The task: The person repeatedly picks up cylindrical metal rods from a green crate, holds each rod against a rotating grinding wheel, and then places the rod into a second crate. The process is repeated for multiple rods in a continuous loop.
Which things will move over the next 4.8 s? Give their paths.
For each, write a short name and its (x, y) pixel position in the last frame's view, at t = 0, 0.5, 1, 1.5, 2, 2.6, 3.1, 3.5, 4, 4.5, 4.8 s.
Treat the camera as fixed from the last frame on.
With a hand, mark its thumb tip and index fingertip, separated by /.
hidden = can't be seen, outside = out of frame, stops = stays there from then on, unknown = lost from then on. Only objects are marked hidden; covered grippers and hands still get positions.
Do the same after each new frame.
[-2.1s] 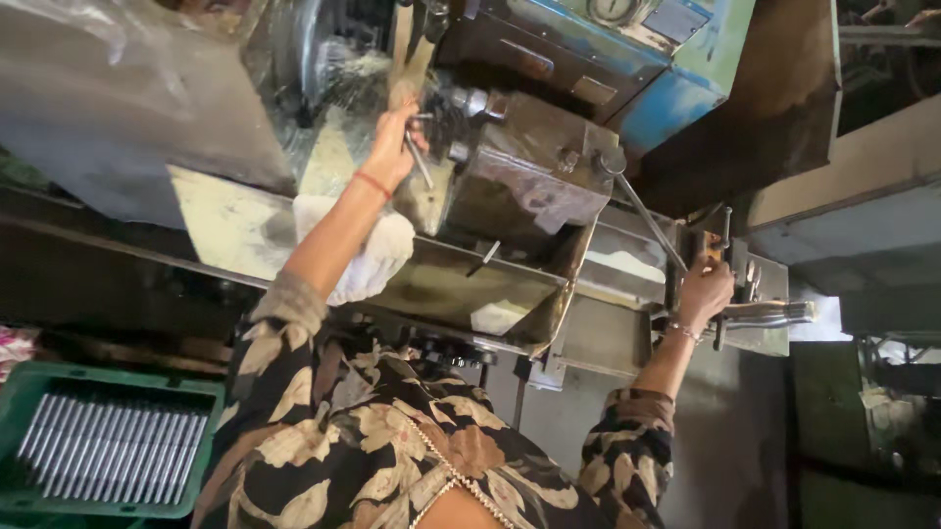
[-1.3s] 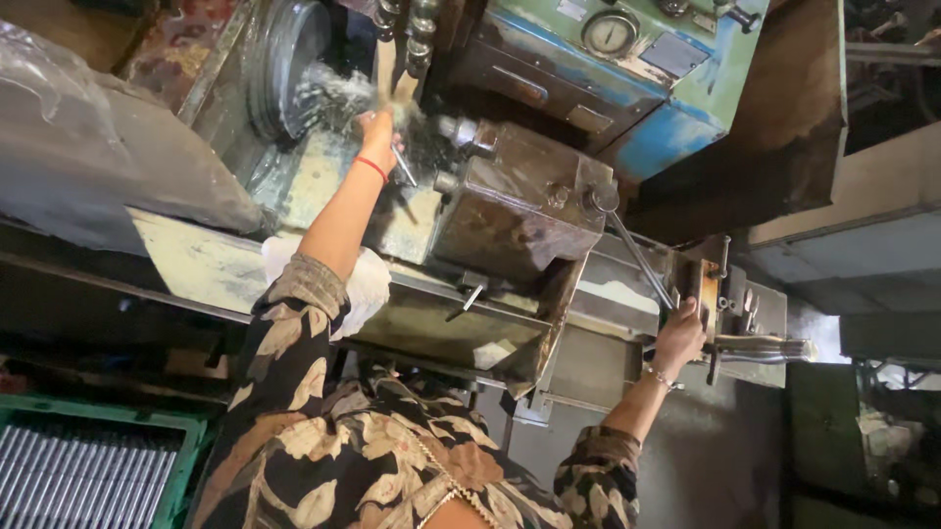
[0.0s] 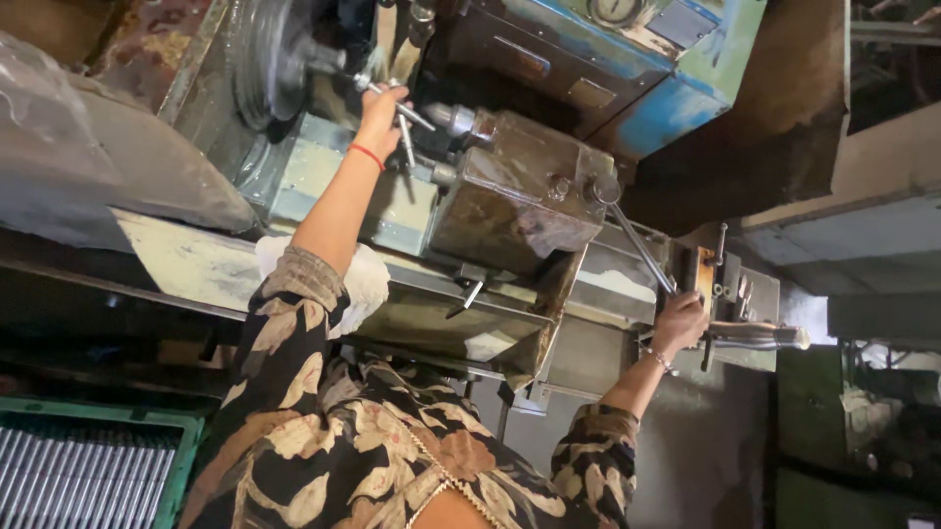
steel rod: (400, 107) (401, 102) (378, 101) (372, 97) (372, 98) (368, 102) (341, 194) (183, 332) (84, 479) (65, 525) (82, 510)
steel rod: (406, 137) (409, 99) (387, 99) (385, 97) (384, 94) (382, 93) (376, 97) (376, 97) hidden hidden hidden
small metal ring clamp with screw: (362, 82) (358, 73) (340, 77) (332, 81) (329, 86) (324, 84) (324, 127) (196, 313) (41, 449) outside outside
small metal ring clamp with screw: hidden (376, 72) (356, 77) (349, 78) (346, 79) (341, 77) (340, 80) (340, 80) hidden hidden hidden
long steel tailstock lever: (641, 247) (642, 246) (643, 247) (642, 248) (638, 256) (643, 266) stops
flat metal snap gauge: (466, 300) (466, 300) (466, 300) (466, 300) (466, 300) (466, 300) (466, 300) (466, 300) (418, 285) (97, 508) outside
left hand: (414, 72)/(397, 67) (415, 67)/(380, 50) (391, 69)/(348, 52) (381, 64)/(343, 51) (378, 61)/(340, 51) (370, 54)/(340, 52) (342, 140)/(337, 165) (215, 318)/(213, 337) outside/(39, 446) (2, 518)/(6, 495) outside
right hand: (697, 284)/(682, 297) (705, 280)/(685, 295) (704, 279)/(684, 297) (697, 285)/(682, 296) (684, 297)/(672, 307) (641, 331)/(645, 324) (533, 402)/(528, 393) (544, 371)/(544, 379) (419, 275)/(433, 283) (107, 492)/(133, 480) (115, 512)/(139, 503)

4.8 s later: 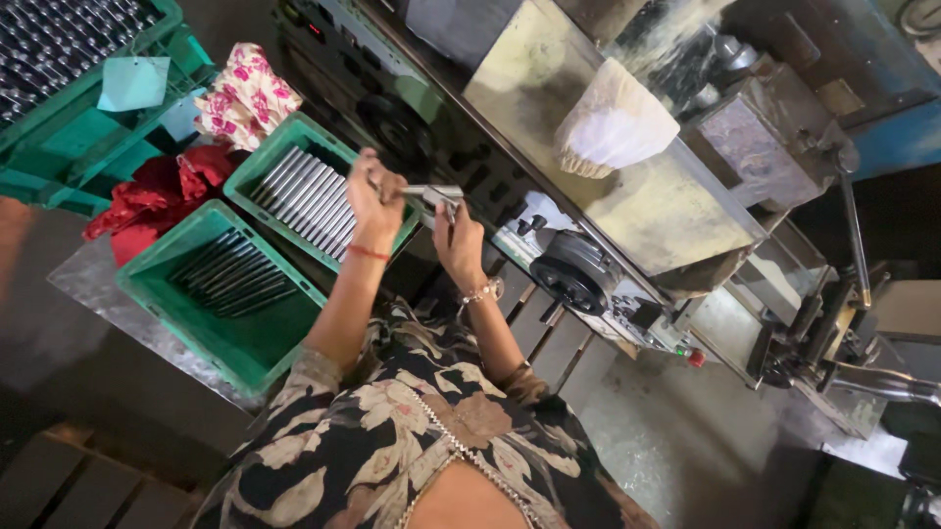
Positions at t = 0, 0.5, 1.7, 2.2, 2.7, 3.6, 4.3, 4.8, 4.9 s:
steel rod: (419, 191) (427, 205) (394, 186) (369, 188) (364, 196) (272, 157) hidden hidden hidden
steel rod: hidden hidden hidden hidden hidden hidden (246, 286) (264, 238) (304, 223)
small metal ring clamp with screw: (378, 184) (391, 198) (416, 186) (392, 185) (382, 190) (465, 161) (497, 235) (463, 226) (448, 219)
flat metal snap gauge: (444, 200) (462, 205) (699, 171) stops
left hand: (373, 153)/(373, 147) (392, 160)/(388, 158) (422, 169)/(405, 197) (399, 169)/(377, 194) (396, 173)/(371, 194) (284, 168)/(284, 145) (279, 286)/(269, 258) (271, 225)/(257, 218) (312, 213)/(308, 206)
right hand: (439, 202)/(445, 210) (458, 203)/(464, 213) (454, 184)/(439, 200) (427, 172)/(415, 186) (409, 170)/(396, 181) (493, 176)/(489, 172) (513, 246)/(509, 243) (480, 236)/(478, 231) (468, 229)/(466, 224)

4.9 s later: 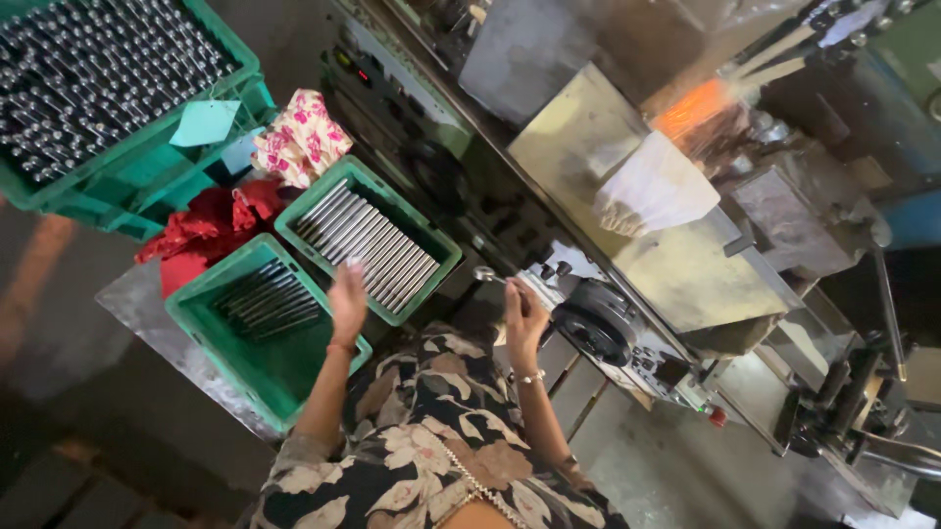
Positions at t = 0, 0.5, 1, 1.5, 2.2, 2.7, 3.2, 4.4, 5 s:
steel rod: hidden hidden hidden hidden hidden hidden hidden (773, 88) (724, 89)
steel rod: (353, 272) (474, 293) (495, 274) (512, 293) (565, 290) (635, 253) (723, 174) (769, 102) (724, 95)
small metal ring clamp with screw: (493, 276) (506, 273) (518, 281) (537, 304) (588, 310) (662, 265) (784, 140) (789, 65) (731, 69)
small metal ring clamp with screw: hidden hidden hidden hidden hidden hidden hidden (769, 53) (707, 63)
long steel tailstock lever: (890, 312) (890, 312) (890, 312) (890, 312) (890, 312) (890, 312) (905, 292) (882, 302) (888, 301)
left hand: (362, 263)/(358, 256) (498, 274)/(501, 259) (523, 285)/(512, 273) (547, 311)/(536, 302) (595, 309)/(590, 306) (675, 269)/(665, 265) (799, 144)/(786, 141) (807, 77)/(788, 56) (754, 64)/(726, 52)
right hand: (512, 288)/(509, 282) (523, 289)/(522, 281) (544, 284)/(532, 304) (538, 333)/(559, 324) (583, 353)/(573, 349) (664, 303)/(647, 303) (922, 308)/(921, 309) (931, 348)/(906, 355) (931, 347)/(905, 356)

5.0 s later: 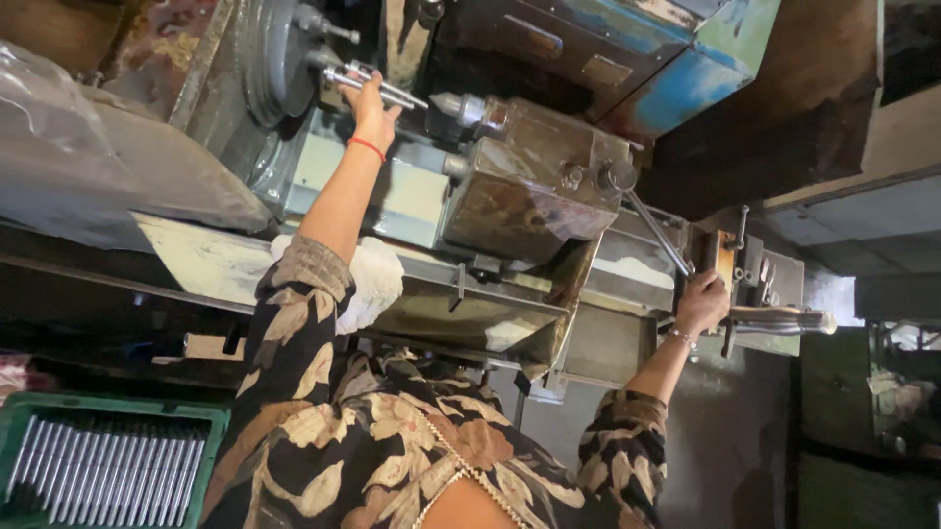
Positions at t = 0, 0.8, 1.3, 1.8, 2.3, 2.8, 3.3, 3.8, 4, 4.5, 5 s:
steel rod: (373, 91) (383, 77) (218, 280) (114, 429) (66, 519) outside (37, 509) hidden hidden hidden hidden
steel rod: hidden hidden hidden hidden hidden hidden hidden hidden outside outside (154, 509)
small metal ring clamp with screw: (357, 71) (347, 81) (340, 88) (340, 88) hidden hidden hidden hidden hidden hidden hidden
small metal ring clamp with screw: (331, 73) (335, 28) (232, 256) (123, 422) (95, 492) (60, 521) (116, 437) (284, 431) (301, 435) (292, 448) (192, 483)
long steel tailstock lever: (659, 232) (663, 259) stops
left hand: (379, 53)/(350, 45) (383, 33)/(369, 37) (251, 265)/(245, 287) (141, 395)/(138, 412) (83, 483)/(89, 508) (45, 495)/(63, 525) (73, 488)/(71, 475) outside outside outside (170, 498)/(140, 472)
right hand: (715, 260)/(702, 271) (599, 382)/(591, 388) (549, 393)/(539, 397) (231, 396)/(229, 406) (130, 451)/(132, 456) (73, 516)/(74, 481) (155, 441)/(154, 427) (306, 440)/(306, 429) (318, 443)/(321, 431) (308, 457)/(313, 443) (227, 486)/(223, 473)

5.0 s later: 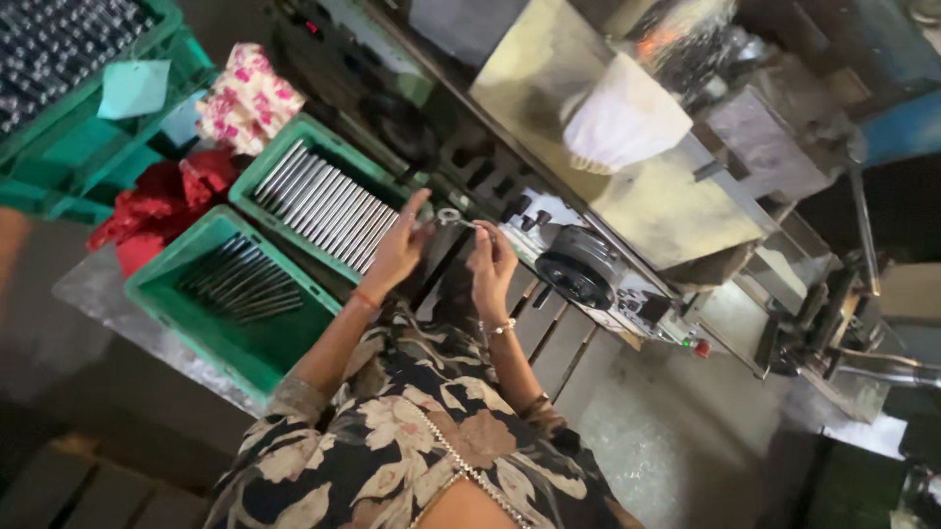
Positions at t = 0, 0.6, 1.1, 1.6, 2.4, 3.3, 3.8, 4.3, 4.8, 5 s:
steel rod: (415, 228) (457, 246) (433, 264) (463, 240) (492, 246) (471, 257) (452, 268) (627, 182) (699, 56) (694, 54)
small metal ring clamp with screw: (456, 219) (471, 247) (469, 235) (484, 240) (509, 250) (495, 268) (502, 237) (686, 155) hidden hidden
long steel tailstock lever: (866, 231) (866, 231) (866, 231) (866, 231) (866, 231) (866, 231) (866, 231) (866, 231) (850, 222) (844, 222)
left hand: (428, 226)/(423, 193) (469, 263)/(464, 237) (482, 236)/(472, 235) (499, 245)/(488, 239) (520, 254)/(512, 251) (499, 258)/(491, 258) (496, 230)/(492, 234) (696, 153)/(683, 157) outside outside
right hand: (484, 232)/(477, 225) (494, 246)/(483, 260) (490, 251)/(494, 249) (497, 263)/(505, 256) (516, 272)/(521, 263) (500, 308)/(497, 309) (513, 257)/(523, 263) (698, 197)/(690, 203) (889, 246)/(873, 271) (890, 253)/(864, 268)

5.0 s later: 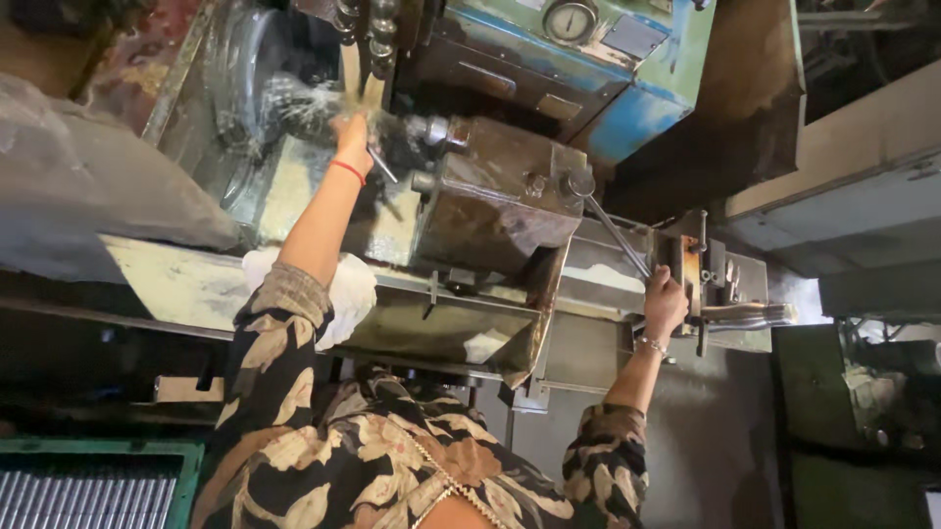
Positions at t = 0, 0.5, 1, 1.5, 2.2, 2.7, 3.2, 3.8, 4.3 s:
steel rod: hidden hidden (365, 110) (374, 122) (373, 120) (343, 112) (342, 110) (341, 109) (327, 103)
steel rod: (378, 160) (375, 164) (376, 157) (380, 152) (385, 121) (360, 111) (359, 106) (360, 105) (363, 114)
small metal ring clamp with screw: hidden hidden (316, 94) (335, 94) (334, 92) (300, 97) (297, 99) (297, 99) (277, 62)
small metal ring clamp with screw: hidden hidden hidden hidden (353, 95) (323, 90) (319, 90) (318, 91) hidden
long steel tailstock lever: (617, 237) (621, 239) (620, 240) (623, 237) (626, 237) (626, 236) (623, 246) (626, 244) (632, 250)
left hand: (368, 88)/(359, 89) (361, 84)/(362, 86) (357, 83)/(356, 85) (372, 75)/(368, 82) (383, 85)/(355, 77) (348, 74)/(315, 72) (342, 66)/(312, 68) (340, 66)/(308, 67) (329, 64)/(319, 74)
right hand: (665, 257)/(657, 271) (669, 260)/(662, 276) (669, 264)/(662, 281) (676, 255)/(665, 268) (680, 256)/(672, 268) (680, 253)/(672, 265) (670, 278)/(662, 292) (653, 289)/(658, 291) (546, 394)/(537, 400)

